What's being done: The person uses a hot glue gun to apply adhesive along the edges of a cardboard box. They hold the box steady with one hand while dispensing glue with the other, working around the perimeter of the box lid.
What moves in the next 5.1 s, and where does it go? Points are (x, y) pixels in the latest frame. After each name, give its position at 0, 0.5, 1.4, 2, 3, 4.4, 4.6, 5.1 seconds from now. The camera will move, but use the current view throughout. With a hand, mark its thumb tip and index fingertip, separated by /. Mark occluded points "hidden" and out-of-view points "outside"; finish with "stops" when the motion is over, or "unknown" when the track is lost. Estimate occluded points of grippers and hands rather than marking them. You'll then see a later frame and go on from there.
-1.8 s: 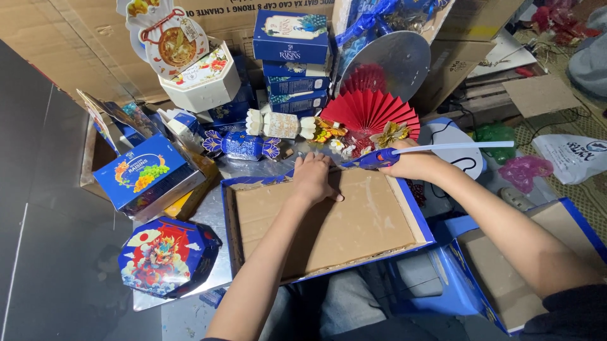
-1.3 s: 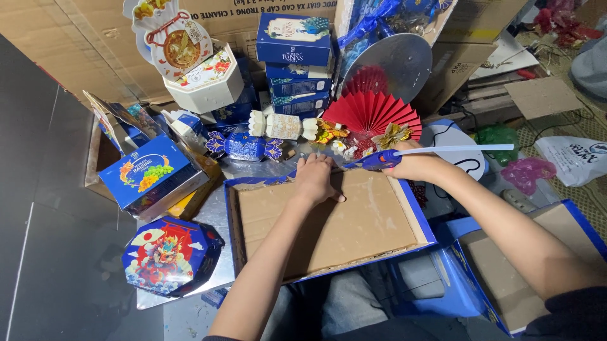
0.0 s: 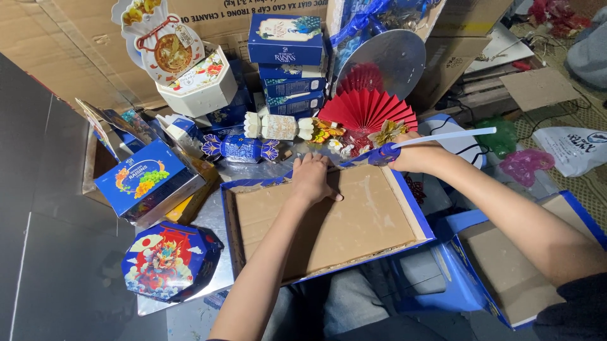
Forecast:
blue hot glue gun: (383, 154) (380, 155) (379, 158) (355, 169) (431, 184) (398, 154) (388, 152) (382, 154)
left hand: (336, 197)/(329, 167) (336, 198)/(329, 168) (337, 198)/(328, 167) (336, 198)/(330, 167) (335, 198)/(327, 167) (359, 199)/(348, 161) stops
right hand: (386, 167)/(393, 161) (386, 168)/(394, 160) (387, 168)/(392, 169) (356, 176)/(358, 179) (412, 188)/(423, 197) (382, 162)/(394, 176) (373, 162)/(386, 173) (375, 167)/(390, 176)

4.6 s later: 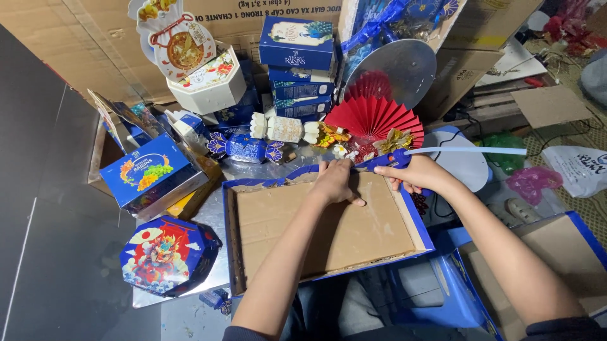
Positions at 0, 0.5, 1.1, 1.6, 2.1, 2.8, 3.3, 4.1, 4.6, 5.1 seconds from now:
blue hot glue gun: (393, 161) (387, 163) (390, 163) (388, 163) (384, 164) (389, 165) (381, 165) (385, 164) (390, 162) (385, 166)
right hand: (376, 170)/(390, 182) (379, 176)/(393, 186) (381, 176)/(395, 185) (379, 180)/(399, 185) (382, 180)/(390, 170) (387, 179)/(395, 171) (383, 179)/(391, 171) (379, 180)/(385, 172) (386, 175)/(394, 170) (385, 182)/(391, 170)

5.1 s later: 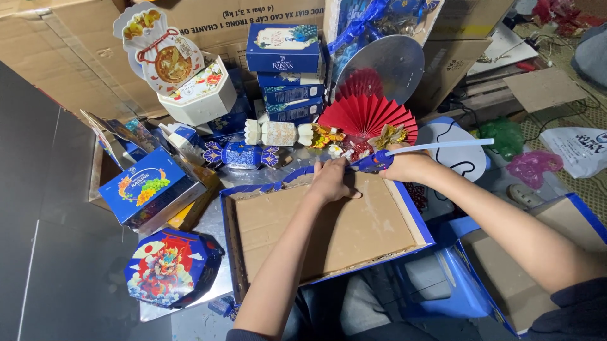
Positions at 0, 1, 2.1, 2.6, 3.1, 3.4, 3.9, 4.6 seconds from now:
blue hot glue gun: (377, 162) (393, 161) (389, 159) (390, 159) (395, 167) (395, 165) (414, 170) (347, 177)
left hand: (357, 199)/(347, 168) (352, 194)/(349, 168) (357, 193)/(361, 160) (359, 195)/(364, 165) (359, 195)/(363, 163) (360, 195)/(364, 163) (360, 200)/(358, 155) (312, 202)/(305, 178)
right hand: (378, 178)/(385, 166) (393, 175)/(403, 162) (384, 177)/(390, 167) (391, 172)/(395, 163) (398, 182)/(407, 169) (396, 178)/(406, 169) (418, 187)/(435, 190) (340, 198)/(356, 195)

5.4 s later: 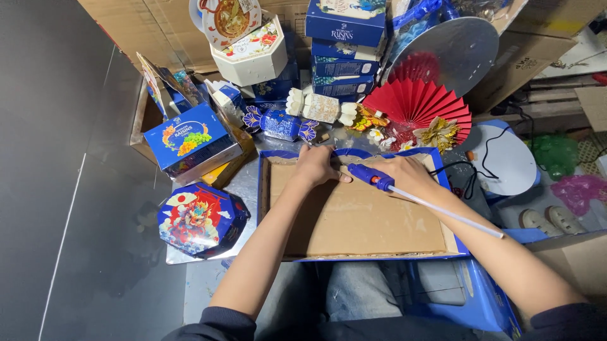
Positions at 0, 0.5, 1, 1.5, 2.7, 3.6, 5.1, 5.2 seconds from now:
blue hot glue gun: (374, 177) (372, 177) (378, 175) (404, 172) (394, 165) (411, 160) (413, 155) (419, 154)
right hand: (383, 184)/(374, 175) (386, 185)/(380, 175) (393, 186)/(379, 168) (408, 179)/(407, 176) (383, 180)/(393, 181) (402, 180)/(419, 186) (417, 174)/(426, 168) (423, 173)/(432, 169)

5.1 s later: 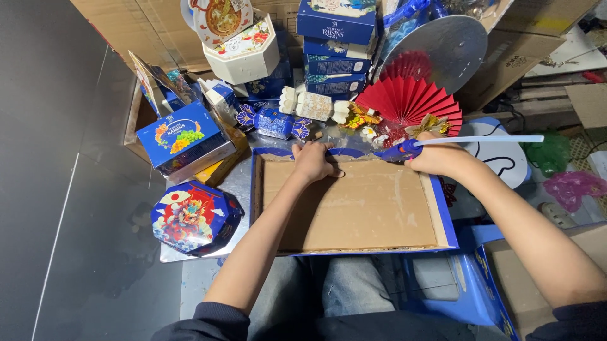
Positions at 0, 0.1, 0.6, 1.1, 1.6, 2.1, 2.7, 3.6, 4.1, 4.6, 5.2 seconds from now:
blue hot glue gun: (403, 151) (409, 149) (388, 131) (383, 137) (385, 136) (379, 135) (377, 134) (375, 137) (354, 136) (329, 136) (338, 133)
left hand: (335, 176)/(333, 154) (335, 174)/(334, 155) (333, 174)/(333, 152) (331, 173)/(333, 154) (336, 177)/(332, 155) (336, 177)/(333, 156) (336, 176)/(334, 156) (339, 177)/(335, 152) (281, 184)/(271, 146) (302, 187)/(292, 142) (324, 186)/(314, 160)
right hand: (407, 168)/(415, 163) (412, 167)/(421, 164) (372, 138)/(380, 141) (372, 145)/(376, 154) (373, 147)/(377, 154) (370, 143)/(376, 148) (364, 146)/(373, 156) (365, 149)/(374, 152) (343, 151)/(351, 150) (322, 155)/(333, 144) (324, 142)/(338, 146)

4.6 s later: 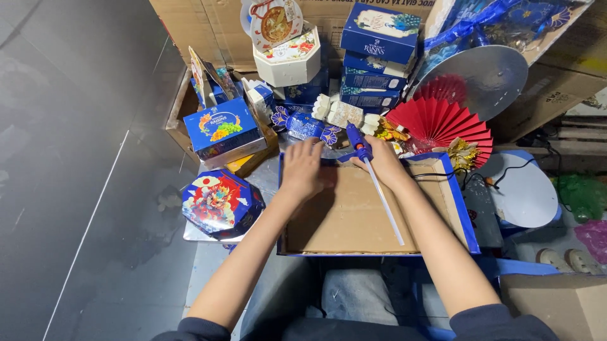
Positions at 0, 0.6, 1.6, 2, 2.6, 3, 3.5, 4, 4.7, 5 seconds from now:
blue hot glue gun: (358, 144) (368, 141) (401, 141) stops
left hand: (326, 188)/(323, 144) (347, 190)/(340, 165) (347, 192)/(340, 167) stops
right hand: (349, 160)/(361, 152) (354, 148)/(366, 154) (386, 150)/(387, 146) (385, 151)/(388, 147) (383, 150)/(388, 154) (381, 151)/(386, 149) (380, 149)/(388, 152) (382, 156)/(393, 158) (388, 152)/(388, 147) (390, 152)/(390, 147)

